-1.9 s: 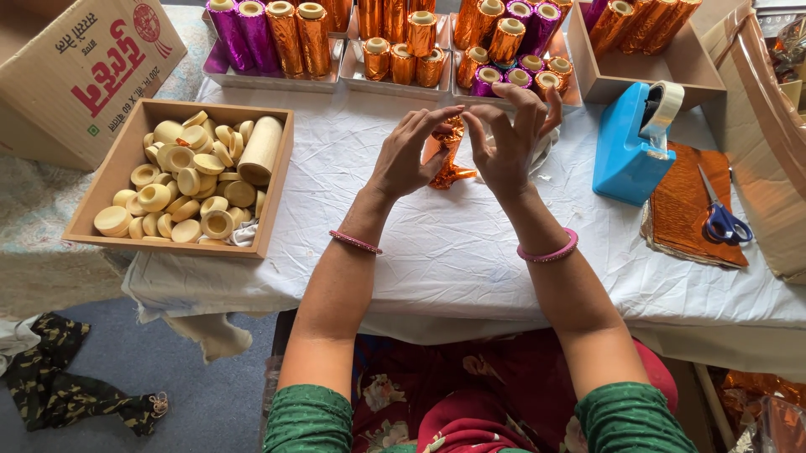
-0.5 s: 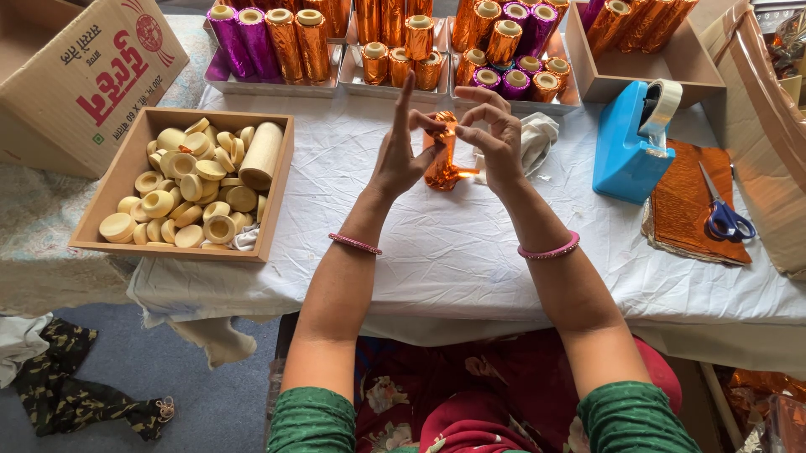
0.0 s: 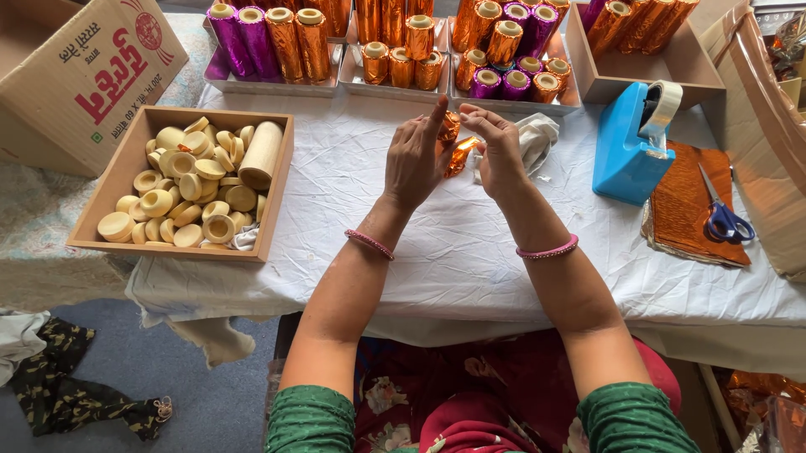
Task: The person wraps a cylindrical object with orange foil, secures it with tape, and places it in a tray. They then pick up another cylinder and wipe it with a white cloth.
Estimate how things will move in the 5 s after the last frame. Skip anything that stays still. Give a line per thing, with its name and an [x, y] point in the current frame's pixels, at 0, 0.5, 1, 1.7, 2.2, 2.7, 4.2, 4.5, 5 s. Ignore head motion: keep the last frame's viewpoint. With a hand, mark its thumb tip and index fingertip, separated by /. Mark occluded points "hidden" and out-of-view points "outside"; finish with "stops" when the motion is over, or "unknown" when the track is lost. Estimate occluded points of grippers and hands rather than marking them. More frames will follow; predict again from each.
orange foil-wrapped cylinder: [448, 142] [454, 145] [448, 145] [449, 140] [439, 134] [444, 111] [431, 128] [412, 120] [409, 119]
left hand: [456, 143]/[437, 97] [460, 142]/[447, 99] [452, 143]/[444, 97] [451, 145]/[434, 90] [464, 150]/[443, 96] [428, 136]/[389, 80] [411, 126]/[416, 98] [393, 118]/[407, 93] [390, 119]/[402, 91]
right hand: [468, 118]/[466, 116] [462, 125]/[462, 130] [471, 113]/[475, 119] [460, 123]/[464, 115] [456, 136]/[454, 124] [456, 120]/[446, 110] [423, 160]/[436, 132] [462, 126]/[477, 110] [489, 103]/[492, 100]

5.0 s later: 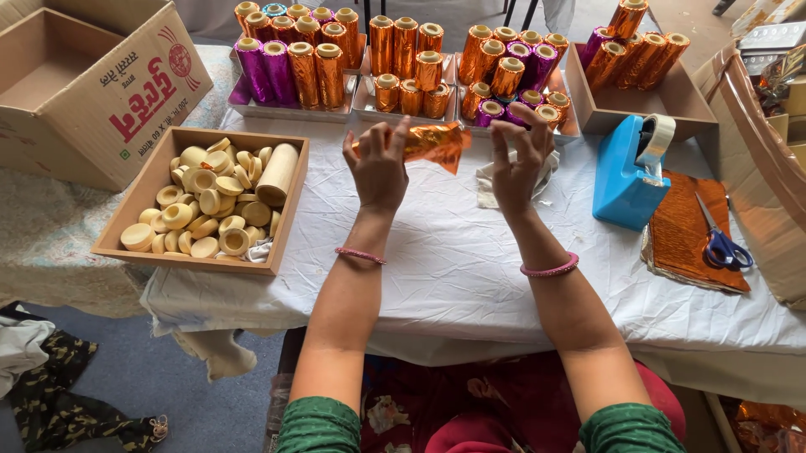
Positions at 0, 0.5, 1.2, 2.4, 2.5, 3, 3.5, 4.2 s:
orange foil-wrapped cylinder: [416, 143] [420, 134] [448, 152] [435, 150] [436, 150] [443, 148] [431, 147] [430, 155]
left hand: [397, 143]/[410, 118] [441, 166]/[413, 133] [454, 188]/[434, 143] [453, 166]/[413, 112] [450, 164]/[410, 112] [457, 172]/[420, 115] [444, 165]/[402, 114] [442, 165]/[409, 126]
right hand: [490, 130]/[492, 127] [455, 158]/[478, 124] [507, 128]/[523, 118] [452, 162]/[476, 127] [455, 161]/[479, 127] [474, 152]/[487, 130] [453, 193]/[452, 172] [436, 173]/[438, 157]

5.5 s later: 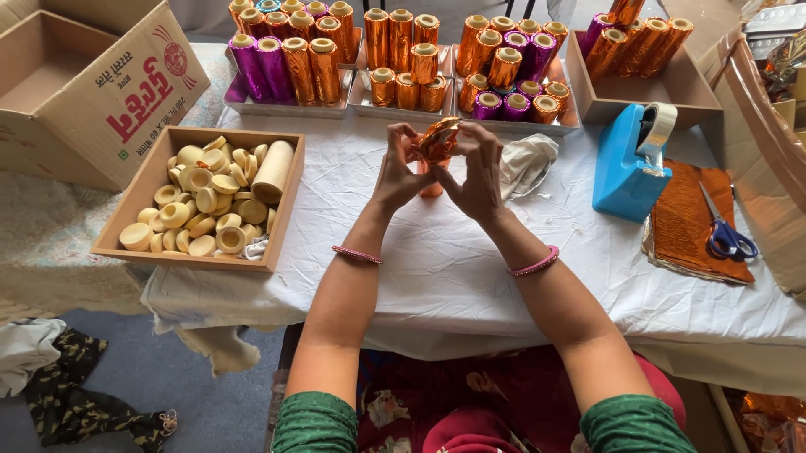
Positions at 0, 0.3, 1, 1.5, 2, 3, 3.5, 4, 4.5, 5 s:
orange foil-wrapped cylinder: [435, 156] [435, 161] [438, 167] [440, 169] [440, 171] [442, 172] [442, 170] stops
left hand: [445, 167]/[415, 135] [445, 171]/[427, 139] [450, 173]/[439, 158] [458, 173]/[430, 142] [456, 173]/[440, 148] [451, 173]/[444, 158] [451, 170]/[442, 160] [452, 169]/[444, 152] stops
right hand: [433, 167]/[449, 146] [434, 163]/[441, 147] [453, 159]/[467, 142] [434, 170]/[444, 147] [437, 167]/[449, 159] stops

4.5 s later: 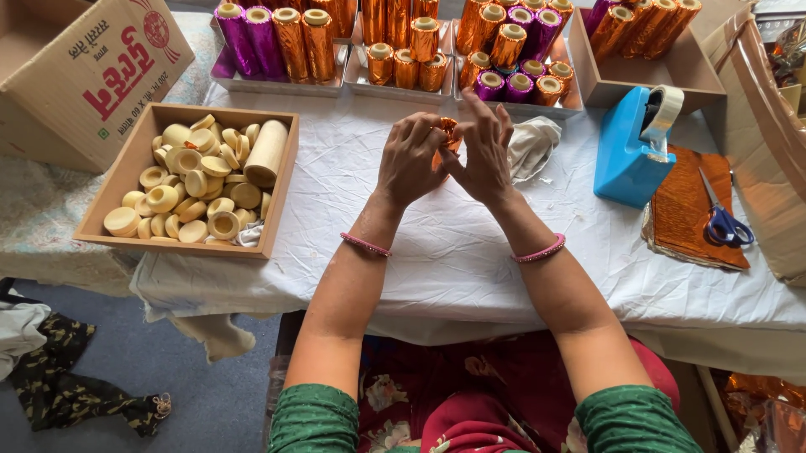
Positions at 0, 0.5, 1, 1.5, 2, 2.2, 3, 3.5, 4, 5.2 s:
orange foil-wrapped cylinder: [445, 143] [442, 145] [443, 143] [440, 144] [443, 142] [442, 142] [445, 142] [464, 125] [473, 128] [461, 152]
left hand: [452, 151]/[443, 136] [449, 150]/[446, 134] [447, 147]/[446, 134] [447, 150]/[445, 135] [452, 151]/[441, 120] [449, 146]/[444, 115] [454, 149]/[446, 113] [475, 139]/[467, 115] [488, 139]/[472, 119] [477, 157]/[470, 128]
right hand: [440, 145]/[456, 132] [438, 143]/[450, 133] [441, 139]/[453, 128] [439, 145]/[448, 131] [438, 149]/[447, 123] [435, 152]/[440, 128] [438, 144]/[448, 126] [387, 164]/[395, 128] [256, 184]/[234, 177] [380, 133]/[366, 98]

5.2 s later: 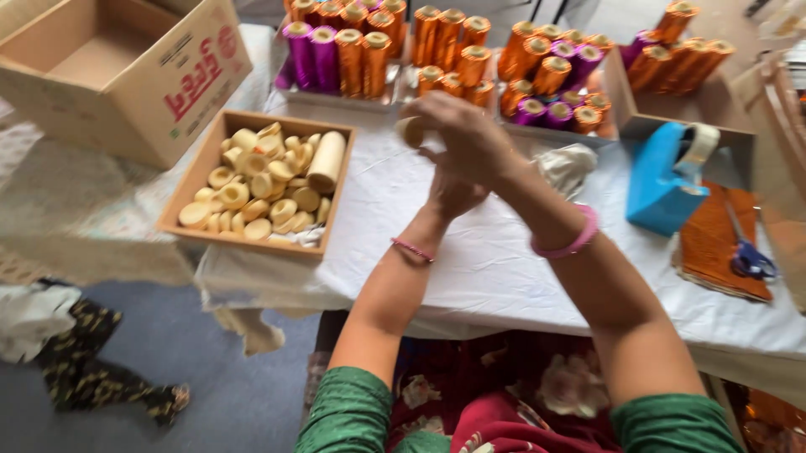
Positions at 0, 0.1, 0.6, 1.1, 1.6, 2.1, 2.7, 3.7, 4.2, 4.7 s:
orange foil-wrapped cylinder: [489, 169] [492, 170] [498, 169] [501, 154] [505, 152] [516, 148] [707, 40] [726, 52] stops
round wooden cap: [412, 130] [491, 126] [503, 143] [508, 138] [512, 133] [526, 132] [719, 24] [743, 34] stops
left hand: [502, 175]/[498, 147] [502, 173]/[487, 137] [493, 178]/[467, 126] [495, 182]/[472, 129] [498, 182]/[476, 129] [495, 190]/[470, 127] [495, 198]/[489, 141] [484, 206]/[479, 152] [474, 194]/[471, 142] [462, 186]/[456, 138]
right hand: [415, 147]/[406, 114] [474, 142]/[477, 123] [486, 173]/[476, 150] [475, 199]/[476, 155] [476, 199]/[481, 163] [485, 183]/[504, 122] [658, 86]/[703, 41] [676, 84]/[738, 18] outside outside

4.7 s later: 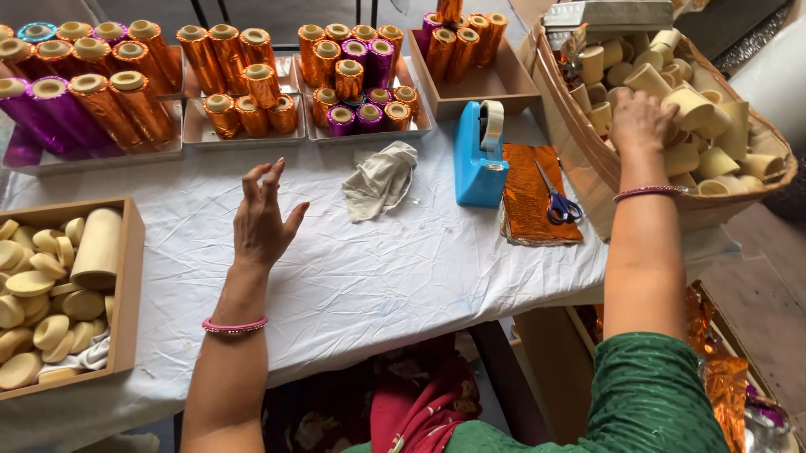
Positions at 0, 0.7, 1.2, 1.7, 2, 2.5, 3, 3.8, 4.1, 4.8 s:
bare wooden cylinder: [630, 113] [383, 108] [283, 143] [297, 152] [306, 158] [323, 169] [297, 173] [299, 172] [289, 175] [285, 162]
white wiping cloth: [379, 180] [379, 180] [403, 160] [311, 140] [307, 149] [350, 152] [324, 148] [330, 157] [330, 153] [291, 160]
left hand: [308, 206]/[279, 161] [360, 143]/[351, 138] [266, 125]/[295, 117] [299, 138]/[325, 137] [308, 136]/[321, 124] [360, 170]/[342, 131] [337, 167]/[318, 126] [343, 164]/[323, 129] [341, 162]/[319, 127] [285, 140]/[324, 133]
right hand: [622, 107]/[619, 102] [413, 105]/[415, 92] [373, 145]/[391, 121] [315, 168]/[301, 140] [322, 168]/[306, 138] [356, 143]/[356, 134] [332, 157]/[333, 133] [337, 160]/[336, 132] [338, 161]/[337, 136] [310, 198]/[296, 165]

